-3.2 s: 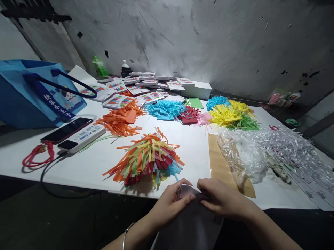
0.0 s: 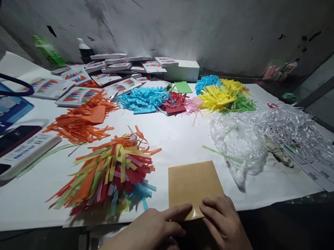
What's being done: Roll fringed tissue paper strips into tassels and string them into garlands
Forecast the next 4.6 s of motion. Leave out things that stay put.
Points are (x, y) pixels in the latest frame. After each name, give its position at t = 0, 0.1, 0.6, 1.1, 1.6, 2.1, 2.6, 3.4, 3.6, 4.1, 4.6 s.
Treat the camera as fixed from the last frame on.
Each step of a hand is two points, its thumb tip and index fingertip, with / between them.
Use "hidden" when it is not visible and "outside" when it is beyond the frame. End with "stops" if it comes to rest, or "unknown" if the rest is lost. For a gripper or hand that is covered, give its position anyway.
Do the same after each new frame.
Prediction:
white printed card envelope: hidden hidden (181, 245) (181, 247) (181, 248) (182, 247) outside outside (143, 249) outside outside
glossy brown sticker sheet: (196, 205) (196, 206) (198, 200) (196, 204) (199, 207) (200, 207) (199, 208) (200, 186) (186, 180) stops
left hand: (179, 249)/(192, 249) (181, 245)/(194, 240) (178, 237)/(188, 237) (178, 246)/(190, 242) (181, 244)/(190, 242) (185, 239)/(189, 247) (189, 241)/(191, 249) (135, 199)/(143, 195) (128, 190)/(139, 185) (155, 207)/(161, 207) (157, 207)/(164, 209)
right hand: (209, 212)/(200, 209) (210, 216)/(201, 212) (204, 207)/(199, 204) (207, 211)/(201, 215) (211, 219)/(202, 216) (215, 238)/(198, 231) (210, 220)/(200, 212) (206, 170)/(207, 152) (209, 207)/(206, 209) (179, 227)/(174, 237) (178, 216)/(184, 202)

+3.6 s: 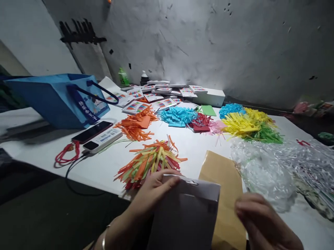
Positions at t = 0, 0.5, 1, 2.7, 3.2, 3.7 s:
white printed card envelope: (185, 219) (187, 238) (187, 237) hidden (98, 161) (114, 160)
multicolored tassel garland bunch: (151, 161) (151, 161) (151, 161) (151, 161) (145, 170) hidden
left hand: (180, 174)/(180, 177) (194, 193)/(194, 199) (195, 194)/(195, 201) (7, 188)/(58, 165) (121, 183)/(124, 164) (120, 181)/(133, 170)
right hand: (235, 204)/(233, 204) (207, 217)/(203, 224) (205, 211)/(211, 201) unknown

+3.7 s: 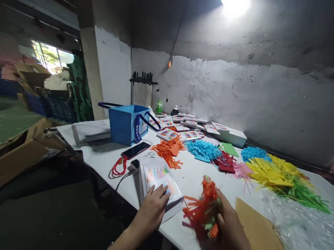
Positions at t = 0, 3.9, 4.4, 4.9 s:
white printed card envelope: (159, 182) outside outside outside
left hand: (161, 206)/(172, 197) outside outside outside

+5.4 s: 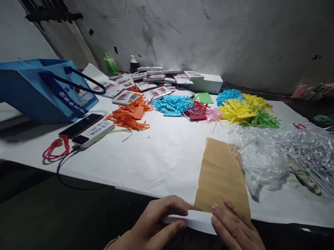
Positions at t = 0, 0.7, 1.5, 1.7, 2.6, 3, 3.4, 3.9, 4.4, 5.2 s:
white printed card envelope: (193, 235) (189, 230) (180, 226) (201, 228) (206, 235) (199, 235) (195, 228) (162, 209) (172, 217) (185, 228)
glossy brown sticker sheet: (222, 178) (222, 178) (222, 178) (222, 178) (222, 178) (222, 178) (222, 178) (205, 188) (200, 195) (201, 199)
left hand: (180, 225)/(187, 215) (184, 236)/(190, 201) (189, 229)/(177, 184) (200, 234)/(201, 238) (207, 233)/(212, 237) (182, 225)/(194, 216) (180, 221)/(189, 216) (158, 179)/(160, 186) unknown
right hand: (222, 246)/(210, 222) (209, 228)/(198, 213) unknown

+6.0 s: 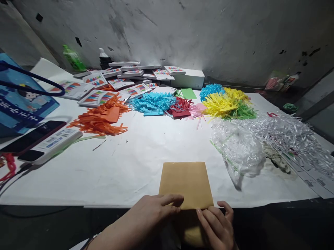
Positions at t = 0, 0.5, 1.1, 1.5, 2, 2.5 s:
white printed card envelope: (168, 237) (168, 240) (167, 242) (125, 236) (151, 237) (156, 240)
glossy brown sticker sheet: (187, 201) (187, 203) (188, 205) (192, 185) (185, 176) (185, 176)
left hand: (171, 214)/(182, 216) (169, 216)/(183, 216) (172, 216)/(183, 219) (125, 192)/(137, 188) (154, 214)/(159, 209) (154, 216)/(161, 214)
right hand: (207, 220)/(197, 213) (211, 223)/(205, 216) (218, 235)/(212, 235) (198, 172)/(196, 155) (169, 222)/(178, 222) (172, 213)/(173, 213)

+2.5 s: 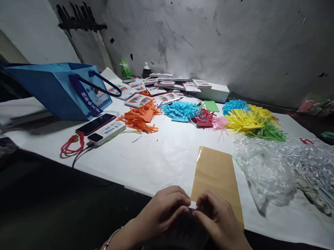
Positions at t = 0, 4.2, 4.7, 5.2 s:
white printed card envelope: (185, 231) (171, 93) stops
green fringed tissue stack: (270, 133) (270, 127) (278, 111) (212, 142)
right hand: (197, 212)/(199, 213) (280, 119)/(281, 118) (281, 99)/(270, 102) (299, 171)/(301, 173)

